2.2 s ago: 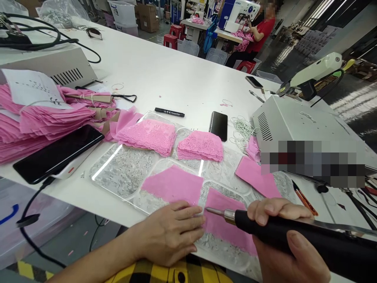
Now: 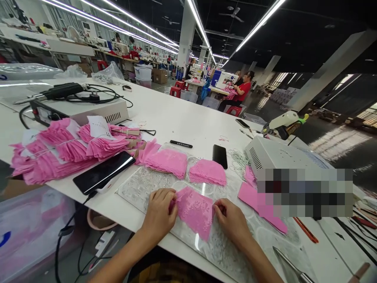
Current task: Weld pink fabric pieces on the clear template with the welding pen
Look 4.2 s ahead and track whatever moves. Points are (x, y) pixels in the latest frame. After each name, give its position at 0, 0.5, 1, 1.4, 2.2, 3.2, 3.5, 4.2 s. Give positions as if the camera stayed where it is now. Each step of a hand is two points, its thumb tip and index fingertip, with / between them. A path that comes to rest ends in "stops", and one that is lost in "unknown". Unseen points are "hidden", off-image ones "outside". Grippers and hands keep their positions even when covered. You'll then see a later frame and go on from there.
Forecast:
pink lace and lining panel: (195, 211) (192, 207) (191, 196) (174, 151) hidden hidden hidden hidden
pink lace and lining panel: (194, 211) (191, 208) (191, 197) (174, 152) hidden hidden hidden hidden
pink lace piece: hidden hidden hidden hidden (205, 168) (193, 200) stops
left hand: (173, 203)/(176, 203) (167, 205)/(174, 197) (172, 181)/(174, 185) (160, 144)/(159, 148) (201, 168)/(201, 163) (195, 174)/(194, 170) (196, 173)/(196, 169) unknown
right hand: (216, 205)/(215, 211) (210, 207)/(210, 208) (208, 197)/(212, 206) (190, 152)/(189, 155) (214, 176)/(212, 175) (208, 175)/(202, 173) stops

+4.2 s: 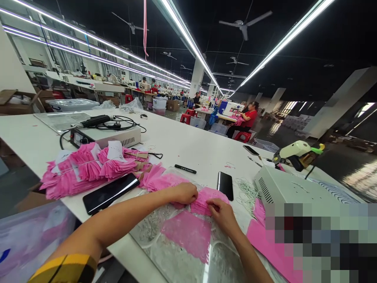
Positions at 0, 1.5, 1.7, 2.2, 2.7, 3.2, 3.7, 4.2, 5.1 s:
pink lace piece: (188, 233) (188, 233) (188, 233) (188, 233) (194, 234) (197, 240) (198, 235) stops
pink lace piece: (209, 200) (233, 197) (245, 226) outside outside outside stops
plain pink fabric piece: hidden hidden hidden hidden hidden hidden (281, 251) (279, 248) (274, 246)
right hand: (210, 205)/(205, 203) (248, 191)/(245, 196) (264, 220)/(261, 225) outside unknown

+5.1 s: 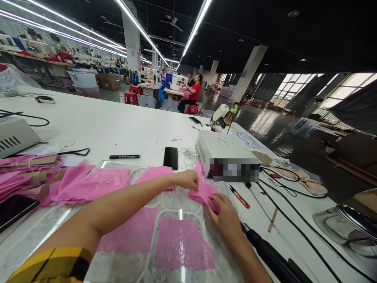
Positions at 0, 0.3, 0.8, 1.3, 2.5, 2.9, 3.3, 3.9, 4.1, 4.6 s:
plain pink fabric piece: (204, 194) (203, 195) (186, 240) (188, 245) (188, 243) (188, 243) (183, 237) (181, 233) (182, 233) (191, 243)
plain pink fabric piece: (204, 196) (203, 196) (186, 242) (188, 247) (188, 245) (189, 246) (183, 239) (181, 235) (181, 235) (191, 253)
left hand: (201, 191)/(200, 188) (198, 197)/(195, 194) (168, 246)/(166, 253) (169, 247)/(162, 258) (169, 246)/(166, 259) (175, 251)/(172, 260) (212, 279)/(205, 259) (206, 255)/(202, 263) (206, 255)/(203, 265) (199, 239)/(199, 246)
right hand: (208, 203)/(208, 198) (213, 211)/(211, 211) (209, 252)/(199, 254) (219, 261)/(210, 255) (219, 256)/(217, 261) (218, 251)/(216, 258) (216, 246)/(220, 261) (217, 245)/(218, 259) (217, 246)/(218, 259) (215, 253)/(214, 249)

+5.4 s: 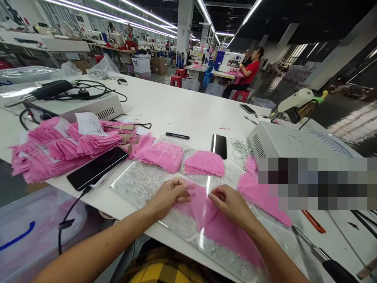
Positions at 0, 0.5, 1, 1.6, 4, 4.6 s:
black welding pen: (336, 268) (336, 268) (336, 268) (336, 268) outside outside
plain pink fabric piece: (196, 201) (191, 199) (185, 196) (185, 197) (184, 190) (184, 190)
left hand: (192, 184)/(183, 188) (181, 187)/(176, 193) (164, 192)/(164, 193) (175, 194)/(176, 190) (228, 247)/(243, 243) (223, 245)/(241, 246)
right hand: (210, 194)/(212, 198) (206, 187)/(206, 192) (197, 178)/(195, 182) (202, 203)/(194, 201) outside outside

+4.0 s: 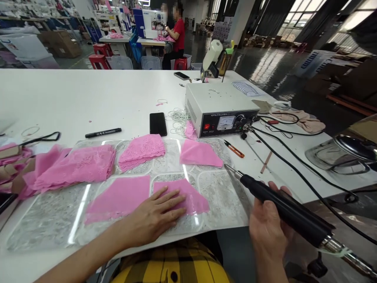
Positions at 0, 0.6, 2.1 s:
black welding pen: (290, 214) (308, 215) (272, 218)
right hand: (266, 200)/(283, 188) (305, 209)/(299, 198) (278, 219)/(270, 211)

